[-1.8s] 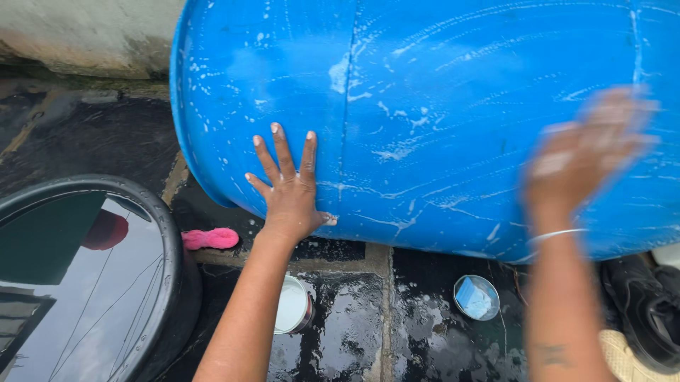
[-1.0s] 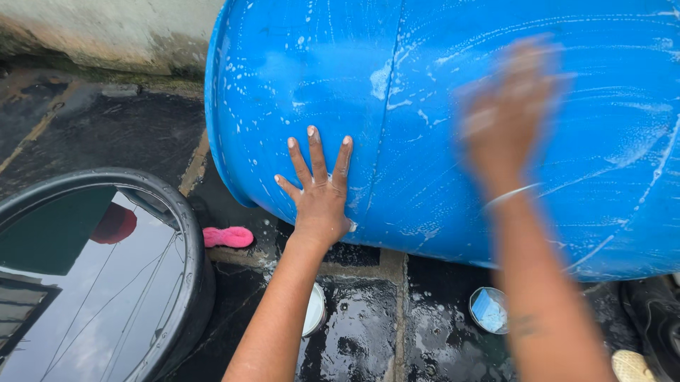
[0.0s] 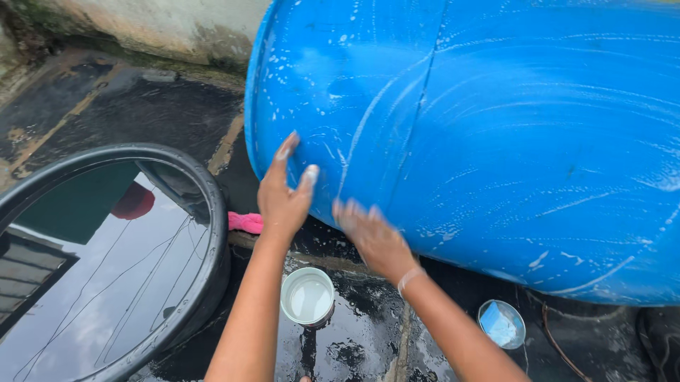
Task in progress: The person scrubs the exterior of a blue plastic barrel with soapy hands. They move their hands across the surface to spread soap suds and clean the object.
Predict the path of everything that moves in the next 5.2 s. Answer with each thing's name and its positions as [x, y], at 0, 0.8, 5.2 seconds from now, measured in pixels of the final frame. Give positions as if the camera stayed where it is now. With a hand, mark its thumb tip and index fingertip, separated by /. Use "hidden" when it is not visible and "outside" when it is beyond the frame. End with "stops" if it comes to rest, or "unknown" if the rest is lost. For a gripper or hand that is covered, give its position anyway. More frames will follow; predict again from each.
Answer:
left hand: [319, 172]/[297, 136] [224, 158]/[238, 150] [409, 163]/[416, 152]
right hand: [360, 220]/[341, 195] [311, 227]/[289, 197] [602, 108]/[649, 80]

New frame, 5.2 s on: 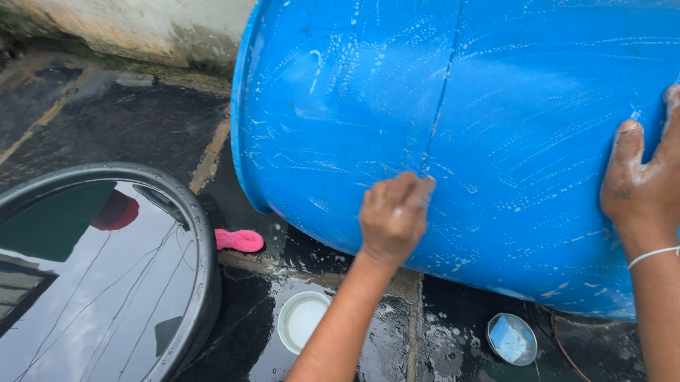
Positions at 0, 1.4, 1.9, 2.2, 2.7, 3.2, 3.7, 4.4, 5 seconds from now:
left hand: [416, 182]/[426, 171] [458, 157]/[428, 105] [478, 230]/[472, 194] [313, 151]/[280, 125] [385, 174]/[367, 135] [452, 209]/[439, 165] [420, 181]/[389, 126] [439, 261]/[445, 167] [440, 260]/[449, 165]
right hand: [626, 122]/[677, 93] [622, 126]/[660, 98] [630, 133]/[673, 100] [632, 132]/[677, 95] [631, 132]/[672, 96] [630, 125]/[674, 95] [628, 131]/[677, 94] outside [454, 239]/[488, 196]

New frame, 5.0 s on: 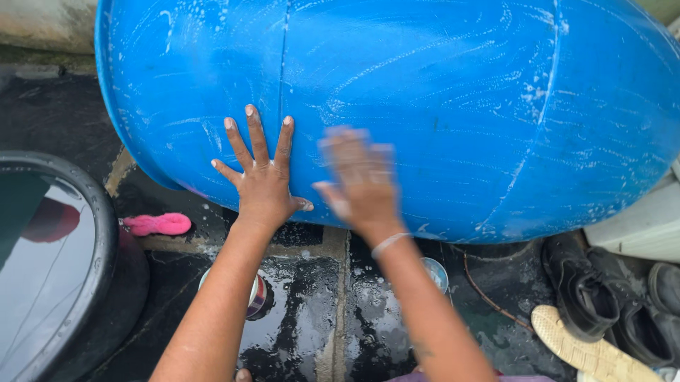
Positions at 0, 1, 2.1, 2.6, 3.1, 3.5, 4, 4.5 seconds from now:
left hand: [312, 207]/[291, 118] [320, 210]/[291, 119] [325, 193]/[338, 146] [327, 194]/[338, 145] [327, 190]/[339, 150] [344, 215]/[345, 134] [339, 217]/[337, 132] [341, 218]/[338, 131]
right hand: [318, 186]/[328, 141] [571, 171]/[620, 163] [550, 173]/[606, 151] [480, 198]/[535, 188] outside [412, 168]/[450, 123] [590, 128]/[635, 105] outside

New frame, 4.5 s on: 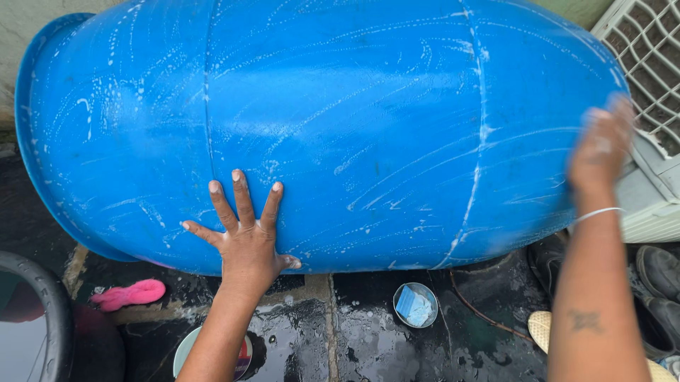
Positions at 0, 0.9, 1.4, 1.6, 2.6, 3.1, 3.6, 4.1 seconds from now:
right hand: [599, 107]/[626, 85] [630, 131]/[638, 123] [424, 204]/[462, 169] [524, 157]/[562, 129] [581, 185]/[614, 177] [403, 192]/[448, 146] [404, 235]/[444, 203] [416, 128]/[455, 91]

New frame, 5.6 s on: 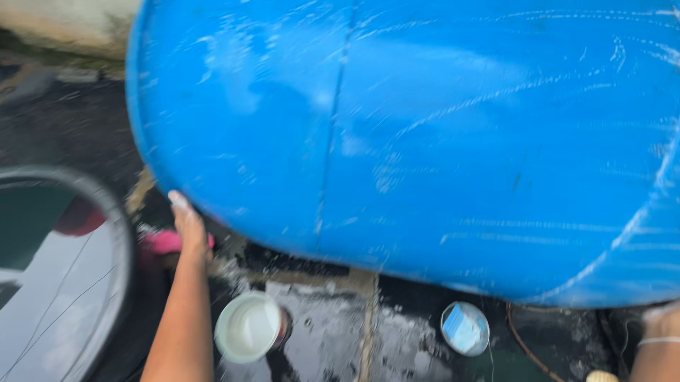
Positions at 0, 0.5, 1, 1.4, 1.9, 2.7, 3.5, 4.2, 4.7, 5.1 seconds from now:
blue plastic barrel: [467, 138] [469, 146] [492, 128] stops
left hand: [171, 196]/[174, 191] [175, 190]/[196, 185] [290, 84]/[243, 48] [412, 127]/[416, 61] [341, 116]/[331, 60] [314, 136]/[307, 72] [133, 79]/[155, 49] [49, 76]/[119, 42] [43, 77]/[134, 49] [134, 90]/[166, 63]

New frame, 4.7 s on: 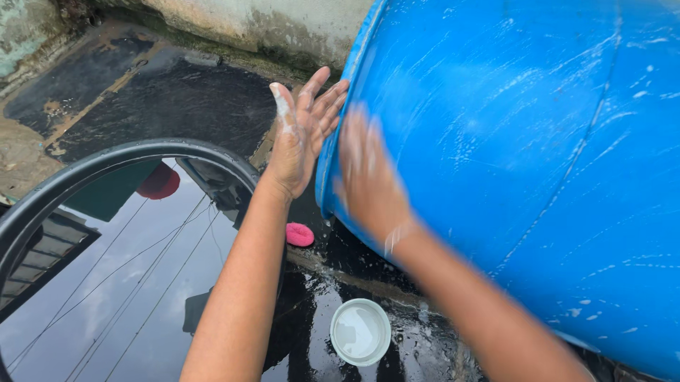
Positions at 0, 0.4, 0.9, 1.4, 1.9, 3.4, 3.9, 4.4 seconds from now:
left hand: [274, 86]/[327, 66] [348, 110]/[357, 83] [555, 258]/[565, 199] [405, 167]/[359, 141] [561, 224]/[537, 163] [424, 187]/[392, 164] [501, 151]/[469, 102] outside
right hand: [343, 180]/[352, 127] [394, 212]/[390, 160] outside outside outside outside outside outside

